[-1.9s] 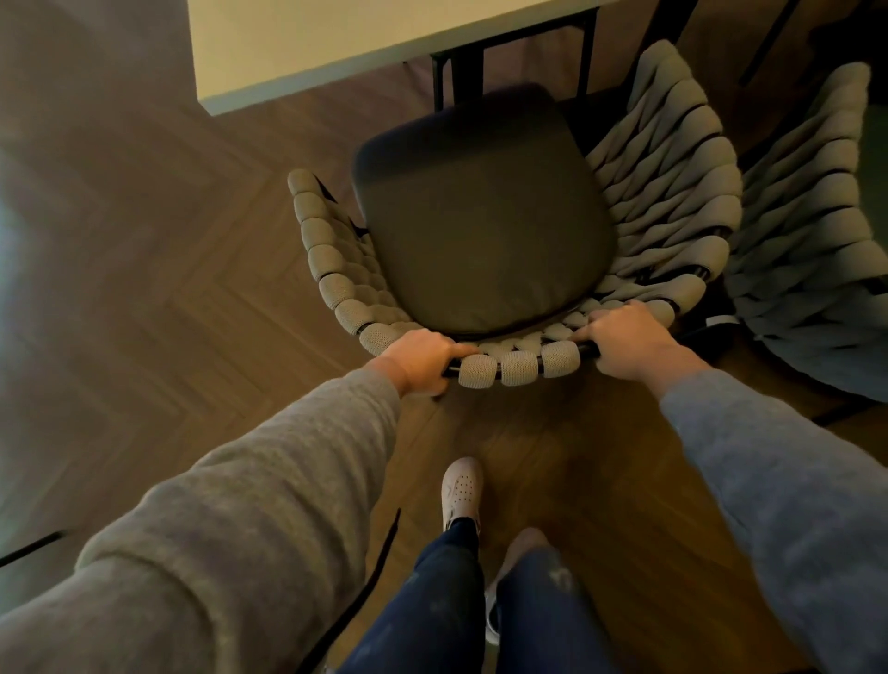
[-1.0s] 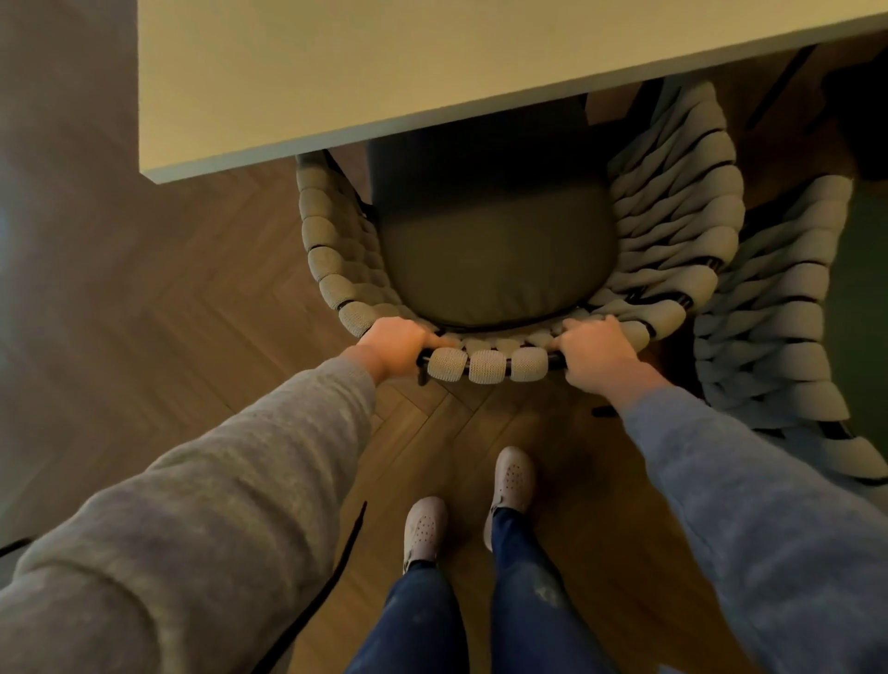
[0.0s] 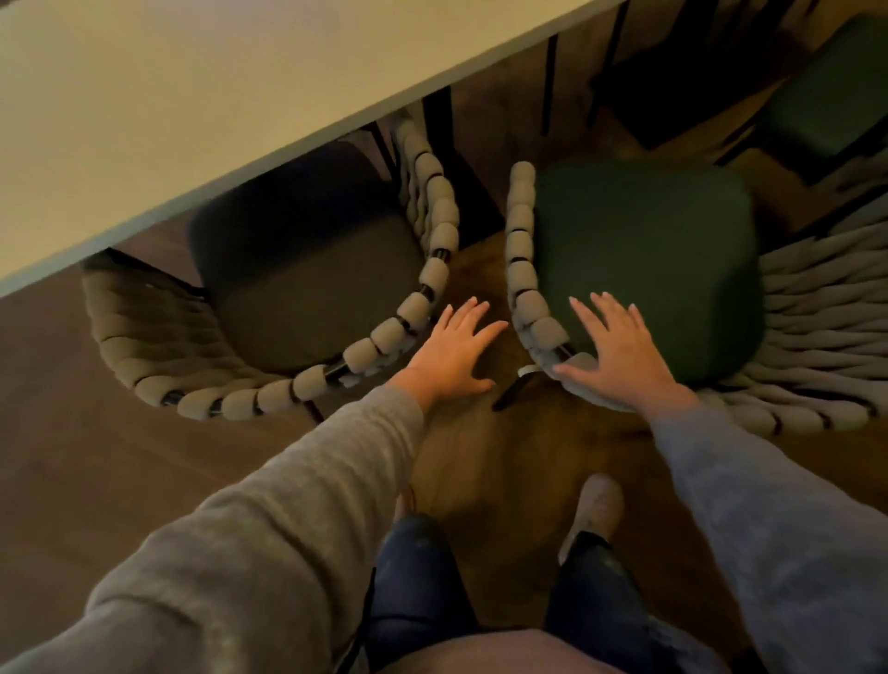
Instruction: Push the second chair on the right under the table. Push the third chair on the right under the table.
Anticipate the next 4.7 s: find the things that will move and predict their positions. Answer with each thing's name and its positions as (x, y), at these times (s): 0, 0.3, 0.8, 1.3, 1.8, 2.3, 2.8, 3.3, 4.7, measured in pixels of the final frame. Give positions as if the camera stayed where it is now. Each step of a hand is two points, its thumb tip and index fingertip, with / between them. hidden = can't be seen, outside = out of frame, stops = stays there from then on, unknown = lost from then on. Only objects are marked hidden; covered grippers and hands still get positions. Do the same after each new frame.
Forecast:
woven chair with green seat: (652, 292) (652, 292) (638, 297) (626, 262) (637, 252) (636, 236) (599, 210) (575, 171) (560, 147)
left hand: (495, 380)/(507, 316) (593, 410)/(606, 348) (620, 398)/(618, 376) (631, 358)/(627, 343) (648, 339)/(650, 328) (665, 321)/(664, 308) (655, 290)/(650, 276) (615, 237)/(611, 225) outside/(879, 92)
right hand: (554, 362)/(573, 296) (737, 425)/(731, 355) (802, 428)/(752, 396) (811, 354)/(759, 333) (837, 339)/(781, 317) (842, 309)/(789, 295) (803, 238)/(755, 233) (749, 186)/(709, 183) outside

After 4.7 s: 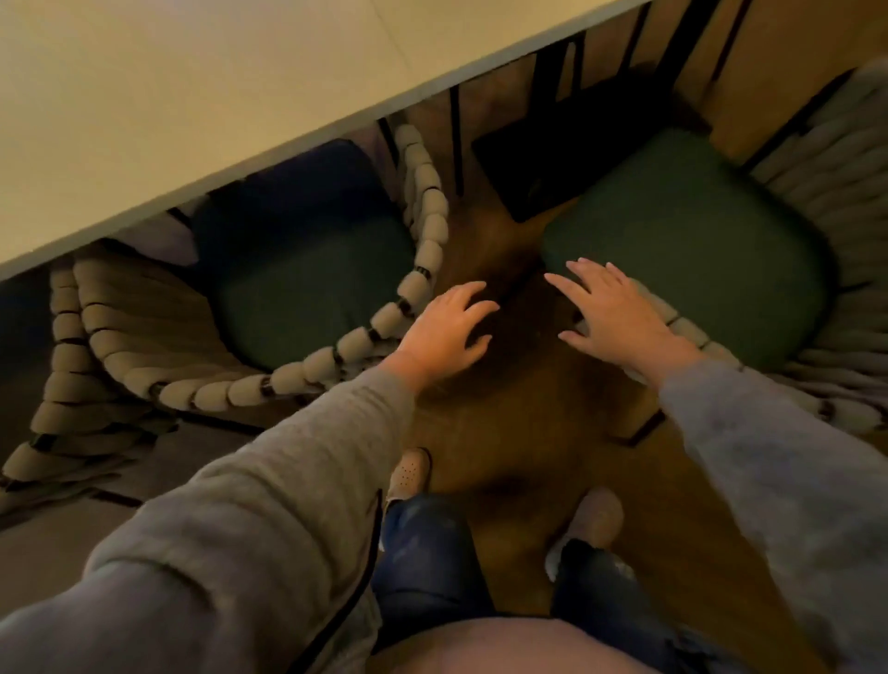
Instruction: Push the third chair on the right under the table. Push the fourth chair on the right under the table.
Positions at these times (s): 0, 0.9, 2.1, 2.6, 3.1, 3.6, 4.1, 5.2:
woven chair with green seat: (721, 264) (843, 244) (756, 219) (689, 205) (655, 184) (615, 158) (591, 154) (563, 157)
left hand: (487, 340)/(494, 305) (879, 447)/(837, 386) (800, 370)/(788, 343) (734, 342)/(737, 314) (688, 297)/(690, 279) (625, 258)/(628, 241) (592, 241)/(594, 221) outside
right hand: (558, 333)/(548, 269) outside/(869, 387) outside/(880, 262) outside/(840, 251) (842, 212)/(808, 221) (781, 188)/(756, 190) (752, 180)/(726, 182) outside

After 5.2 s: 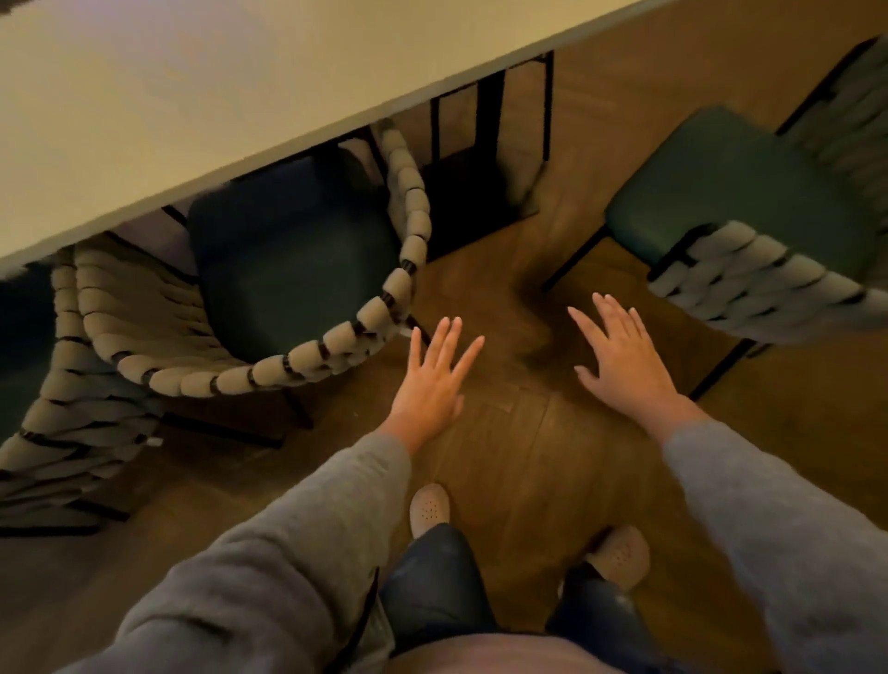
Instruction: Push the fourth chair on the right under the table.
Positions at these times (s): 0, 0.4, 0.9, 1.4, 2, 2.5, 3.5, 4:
woven chair with green seat: (770, 215) (770, 215) (770, 215) (770, 215) (780, 222) (786, 223) (704, 204) (659, 194)
left hand: (467, 393)/(479, 333) (734, 432)/(765, 373) outside outside outside outside (882, 281)/(859, 263) (787, 271)/(764, 249)
right hand: (576, 364)/(576, 301) (874, 449)/outside outside outside outside outside outside (843, 191)/(817, 196)

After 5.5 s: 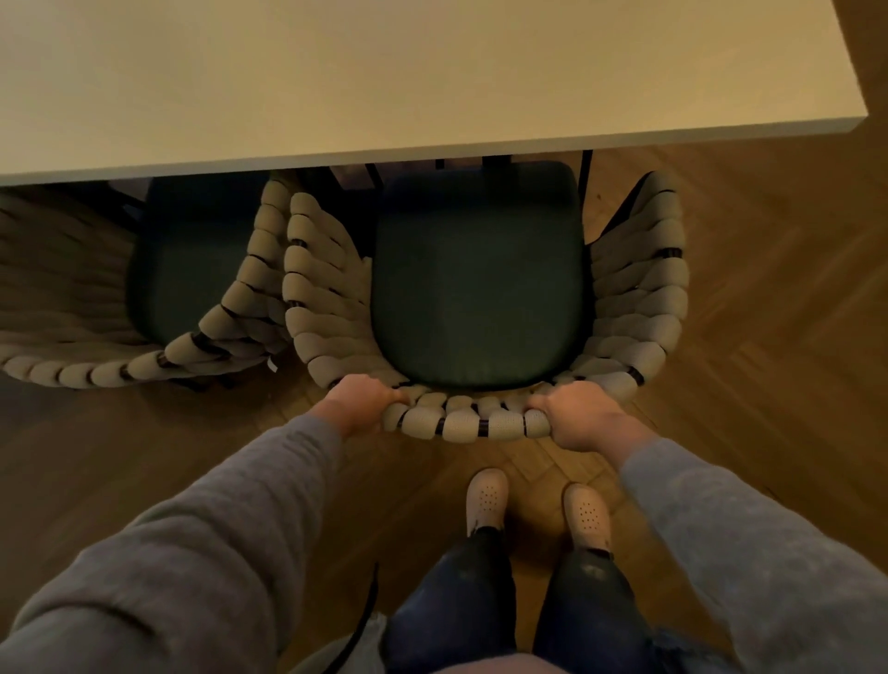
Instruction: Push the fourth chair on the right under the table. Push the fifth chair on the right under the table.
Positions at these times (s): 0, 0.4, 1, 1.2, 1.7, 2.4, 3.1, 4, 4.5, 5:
woven chair with green seat: (483, 295) (477, 265) (469, 261) (470, 260) (467, 261) (465, 251) stops
left hand: (387, 417)/(410, 398) (389, 374)/(410, 354) (374, 364)/(398, 344) (372, 366)/(397, 344) (372, 364)/(396, 339) (453, 356)/(439, 336) (690, 201)/(673, 181) outside outside outside
right hand: (545, 420)/(526, 410) (537, 377)/(517, 368) (519, 366)/(499, 356) (518, 366)/(499, 355) (518, 368)/(503, 358) (510, 351)/(514, 318) (796, 192)/(778, 157) outside outside outside

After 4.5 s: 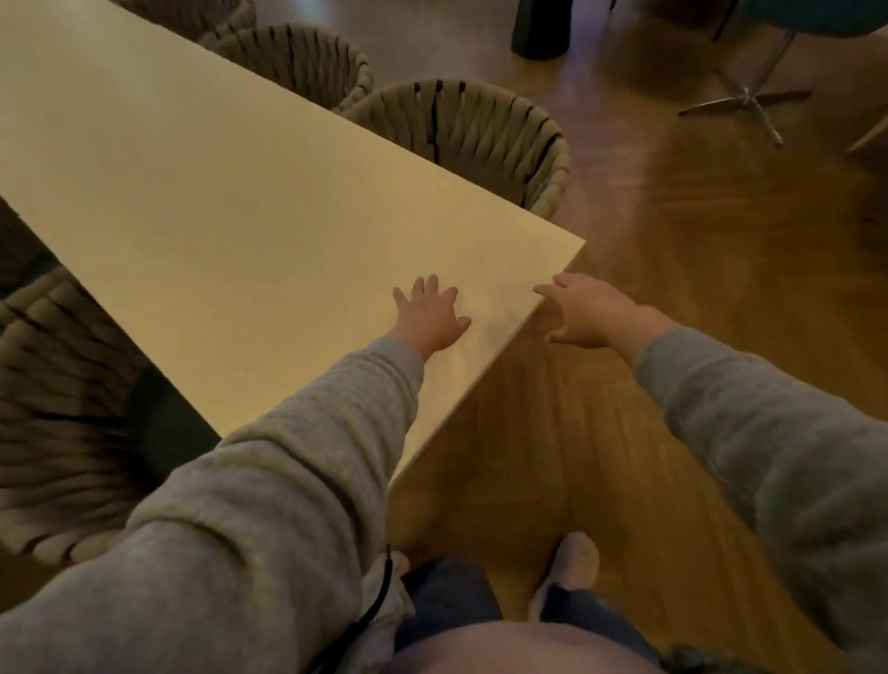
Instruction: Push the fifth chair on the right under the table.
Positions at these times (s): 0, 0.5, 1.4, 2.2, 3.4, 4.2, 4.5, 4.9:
woven chair with dark olive seat: (465, 150) (465, 150) (465, 150) (465, 150) (454, 173) (473, 169) stops
left hand: (468, 317)/(451, 289) (525, 243)/(500, 218) (541, 105)/(510, 112) (488, 104)/(465, 126) (533, 126)/(510, 134) (557, 126)/(546, 135) (566, 125)/(558, 133) (561, 125)/(554, 134)
right hand: (545, 337)/(536, 279) (597, 244)/(565, 186) (584, 67)/(545, 57) (499, 68)/(464, 74) (478, 107)/(473, 122) (503, 101)/(501, 121) (492, 102)/(492, 111) (487, 107)/(487, 117)

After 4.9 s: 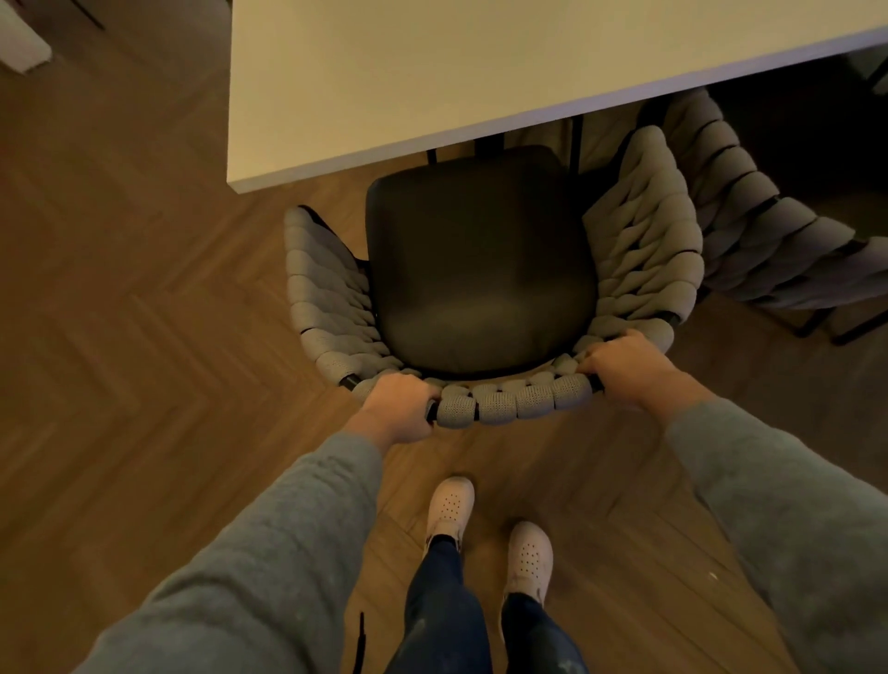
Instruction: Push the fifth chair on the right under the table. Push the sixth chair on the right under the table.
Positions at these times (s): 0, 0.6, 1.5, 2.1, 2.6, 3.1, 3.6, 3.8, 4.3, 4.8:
woven chair with dark olive seat: (486, 278) (474, 263) (471, 256) (470, 258) (469, 258) (438, 252) stops
left hand: (433, 411)/(440, 403) (414, 388)/(424, 378) (415, 373)/(419, 366) (417, 376)/(423, 369) (413, 379)/(418, 372) (485, 381)/(464, 328) (765, 345)/(759, 288) outside outside outside
right hand: (588, 379)/(576, 375) (562, 353)/(558, 350) (558, 340)/(552, 345) (560, 341)/(556, 342) (556, 343)/(553, 342) (571, 357)/(560, 292) outside outside outside outside

